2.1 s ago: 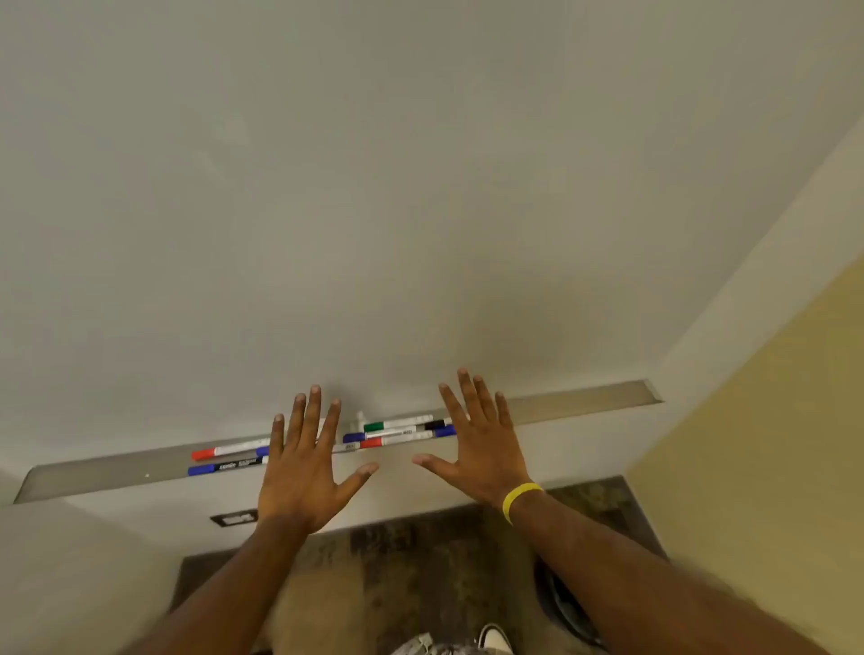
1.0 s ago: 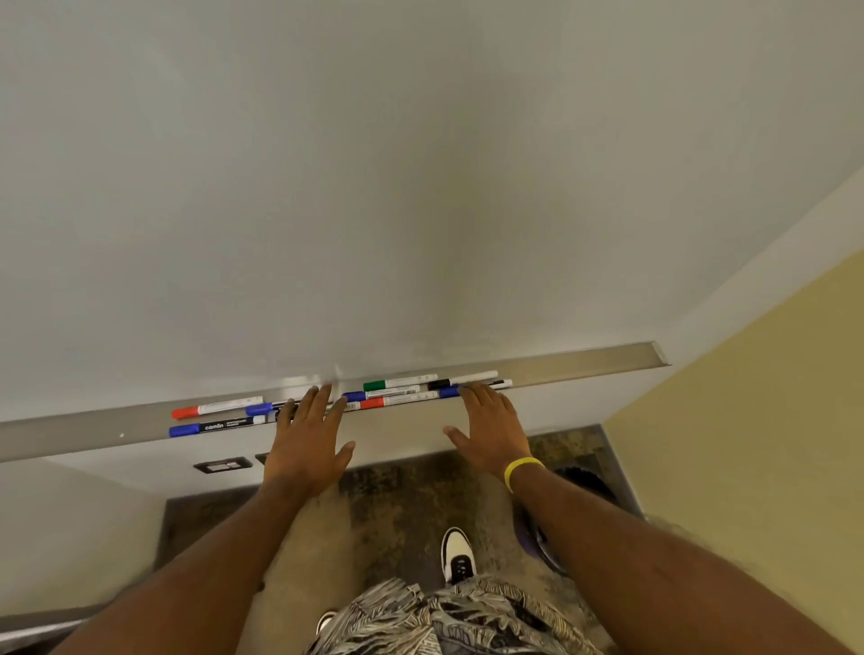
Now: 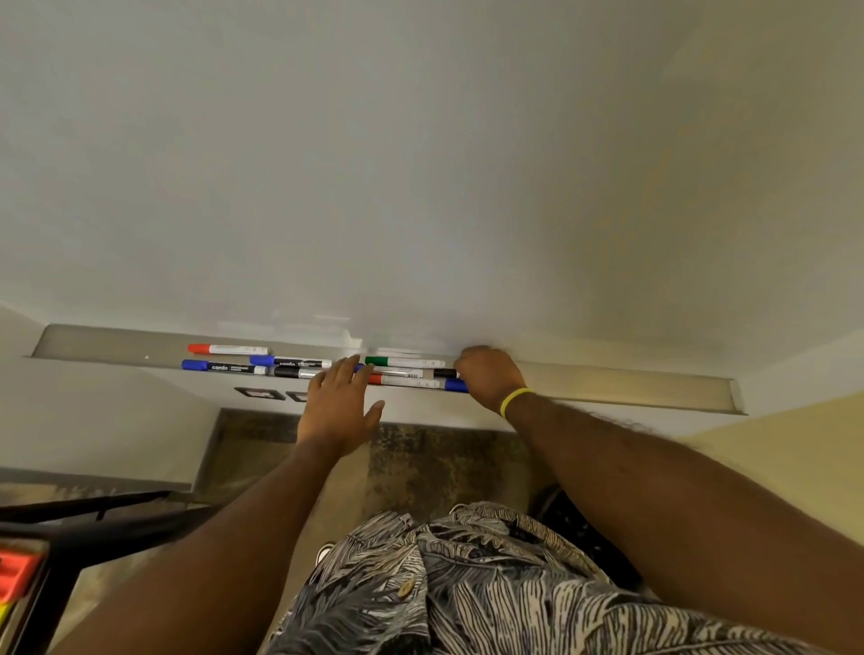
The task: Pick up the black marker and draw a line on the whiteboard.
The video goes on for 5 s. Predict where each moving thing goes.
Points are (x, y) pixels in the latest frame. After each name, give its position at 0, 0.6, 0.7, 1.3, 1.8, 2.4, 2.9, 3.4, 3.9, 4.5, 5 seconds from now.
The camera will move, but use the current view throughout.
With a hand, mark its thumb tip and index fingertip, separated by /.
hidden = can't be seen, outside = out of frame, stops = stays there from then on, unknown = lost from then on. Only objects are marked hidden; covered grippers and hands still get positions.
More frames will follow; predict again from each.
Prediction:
white marker with black tip: (462, 374) (473, 370) (474, 366) (461, 391) (452, 414) (470, 408) (526, 405) (547, 405) (529, 359) outside hidden
black marker cap: (444, 373) (448, 368) (446, 362) (438, 378) (433, 396) (448, 380) (458, 368) (474, 377) stops
left hand: (382, 397)/(368, 362) (407, 386)/(393, 356) (425, 374)/(411, 357) (426, 365)/(436, 378) (427, 380)/(431, 391) (442, 370)/(445, 382) (458, 372)/(461, 367) (466, 372)/(463, 380) (444, 342)/(456, 312) outside unknown
right hand: (468, 372)/(466, 372) (464, 367)/(463, 361) (462, 365)/(459, 357) (435, 382)/(433, 382) (431, 398)/(427, 394) (453, 392)/(459, 408) (510, 397)/(508, 400) (532, 398)/(532, 393) (522, 350)/(511, 342) (480, 16)/outside unknown

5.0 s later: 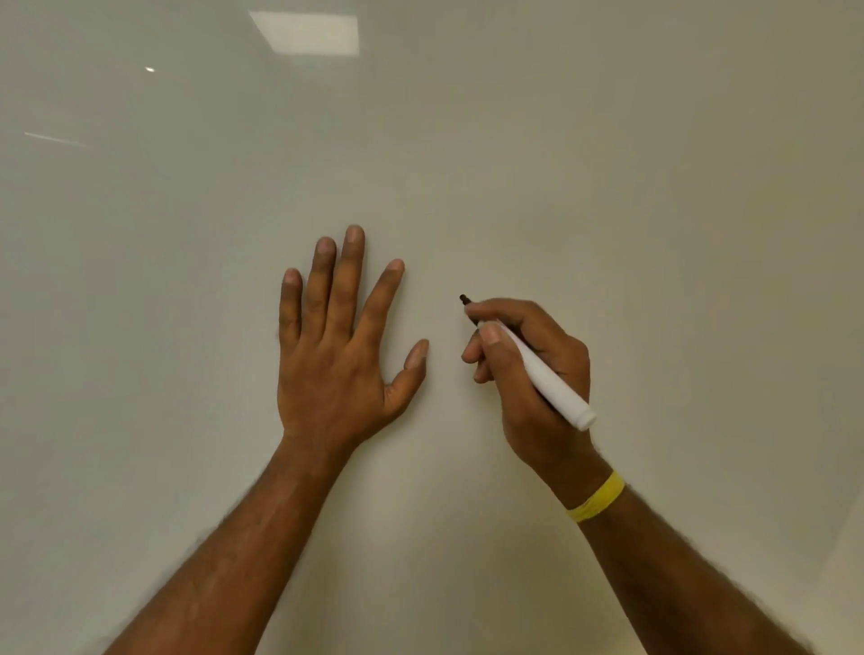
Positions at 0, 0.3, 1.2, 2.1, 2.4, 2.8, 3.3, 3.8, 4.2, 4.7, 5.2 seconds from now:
white marker with black tip: (535, 369) (510, 315) (508, 455) (563, 390) (556, 445) (557, 487) (620, 575) outside outside outside outside
left hand: (415, 334)/(382, 255) (417, 333)/(383, 253) (413, 334)/(380, 258) (413, 336)/(381, 263) (413, 340)/(379, 264) (426, 374)/(392, 299) (501, 581)/(483, 503) outside outside outside outside
right hand: (482, 326)/(474, 308) (465, 291)/(483, 274) (475, 423)/(472, 405) (538, 374)/(529, 337) (525, 435)/(518, 394) (526, 473)/(524, 432) (583, 558)/(576, 536) outside outside outside outside

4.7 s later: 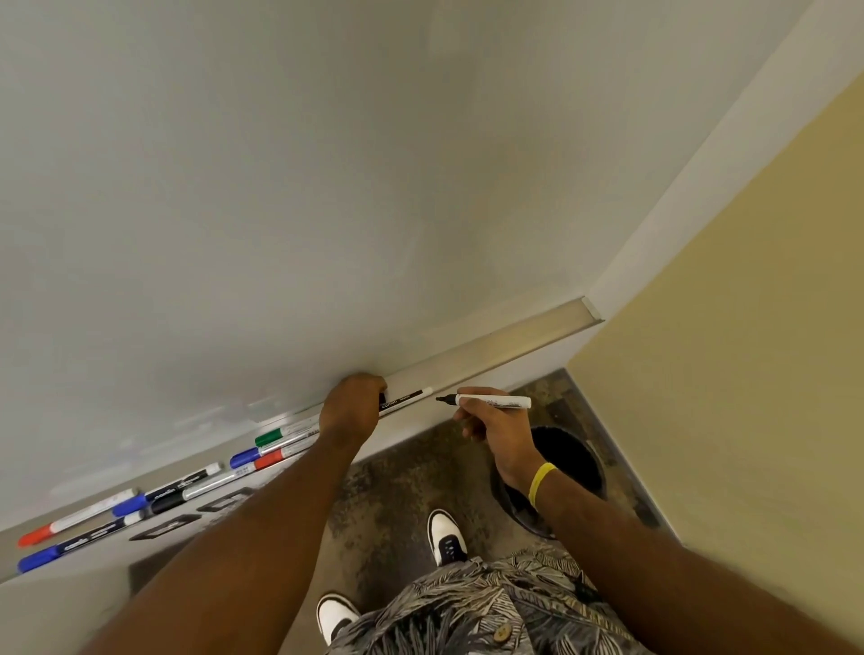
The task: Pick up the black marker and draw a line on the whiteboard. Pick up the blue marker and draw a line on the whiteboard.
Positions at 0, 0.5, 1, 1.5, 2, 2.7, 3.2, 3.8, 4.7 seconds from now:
white marker with black tip: (487, 401) (490, 394) (495, 387) (486, 389) (491, 400) (526, 386) (533, 430) (605, 480) hidden
black marker cap: (382, 398) (384, 397) (390, 385) (418, 401) (447, 401) (478, 383) (513, 420) (594, 458) hidden
left hand: (370, 401)/(384, 404) (379, 393)/(387, 396) (387, 390)/(395, 386) (411, 410)/(416, 390) (426, 407)/(432, 392) (460, 388)/(469, 371) (499, 415)/(510, 406) (537, 432)/(522, 408) (437, 472)/(410, 401)
right hand: (464, 399)/(458, 397) (469, 391)/(463, 390) (472, 386)/(465, 387) (466, 385)/(454, 394) (474, 391)/(460, 398) (508, 378)/(492, 387) (514, 438)/(524, 411) (624, 436)/(641, 413) (497, 477)/(526, 413)

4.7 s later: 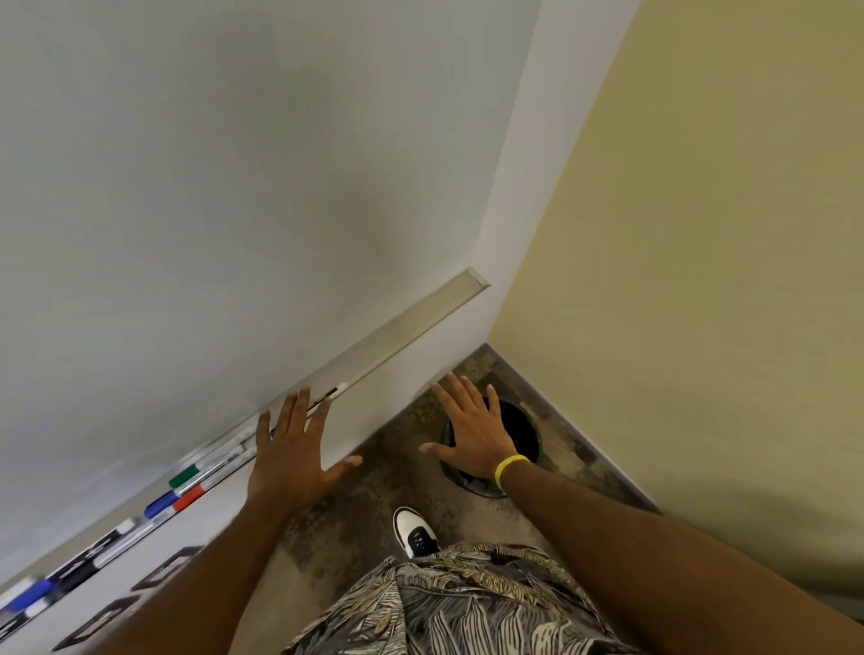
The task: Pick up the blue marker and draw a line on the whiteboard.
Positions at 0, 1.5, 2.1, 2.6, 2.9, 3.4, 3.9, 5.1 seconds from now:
blue marker with black label: hidden (301, 409) (306, 436) (319, 443) (338, 429) (355, 409) (354, 394) outside
blue marker cap: hidden (267, 425) (262, 442) (272, 448) (272, 432) (281, 411) (285, 417) hidden
left hand: (356, 454)/(322, 399) (234, 482)/(195, 449) (257, 429)/(271, 437) (281, 434)/(292, 445) (279, 428)/(282, 427) (289, 415)/(289, 414) (291, 421)/(291, 419) unknown
right hand: (417, 444)/(432, 380) (280, 431)/(284, 412) (267, 446)/(279, 441) (282, 448)/(294, 444) (298, 447)/(313, 416) (340, 413)/(340, 403) (337, 400)/(336, 393) unknown

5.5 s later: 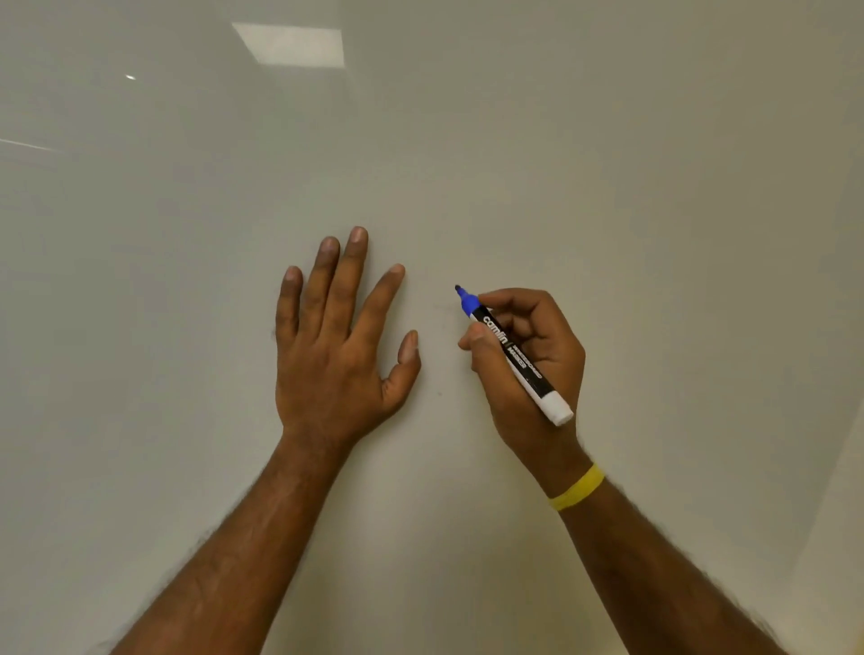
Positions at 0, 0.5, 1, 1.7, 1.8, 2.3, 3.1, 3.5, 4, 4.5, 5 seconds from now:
blue marker with black label: (517, 358) (501, 365) (506, 441) (551, 311) (544, 309) (558, 357) (545, 462) (560, 499) (596, 585) outside outside
left hand: (405, 324)/(383, 258) (402, 326)/(383, 263) (399, 328)/(381, 267) (396, 333)/(379, 272) (396, 335)/(379, 273) (395, 335)/(379, 278) (396, 341)/(378, 281) (412, 420)/(394, 356) (477, 629)/(466, 554) outside outside
right hand: (477, 325)/(479, 303) (463, 340)/(469, 317) (473, 411)/(475, 388) (507, 292)/(511, 269) (504, 289)/(508, 266) (510, 340)/(515, 317) (503, 447)/(500, 428) (520, 484)/(518, 467) (561, 572)/(549, 560) outside outside

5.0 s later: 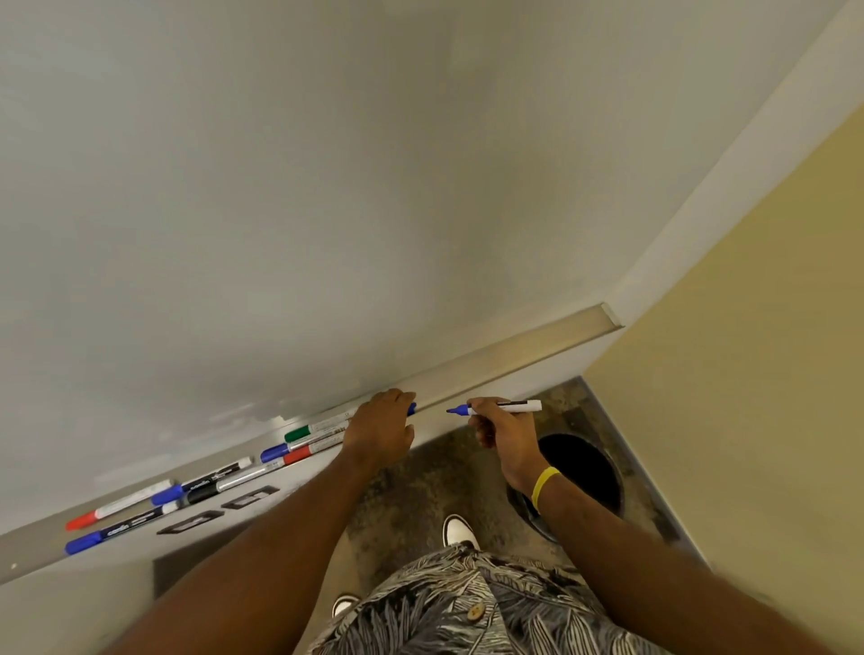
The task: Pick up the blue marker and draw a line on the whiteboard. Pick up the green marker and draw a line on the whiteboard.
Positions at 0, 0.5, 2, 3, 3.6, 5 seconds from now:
blue marker with black label: (498, 406) (502, 405) (463, 399) (442, 392) (445, 394) (450, 393)
left hand: (413, 425)/(413, 395) (402, 413)/(409, 410) (405, 409)/(413, 398) (404, 398)/(406, 394) (358, 402)/(359, 403) (258, 517)/(210, 476)
right hand: (476, 407)/(468, 412) (481, 404)/(472, 407) (439, 393)/(429, 408) (432, 399)/(428, 383) (427, 405)/(421, 391) (350, 416)/(345, 413)

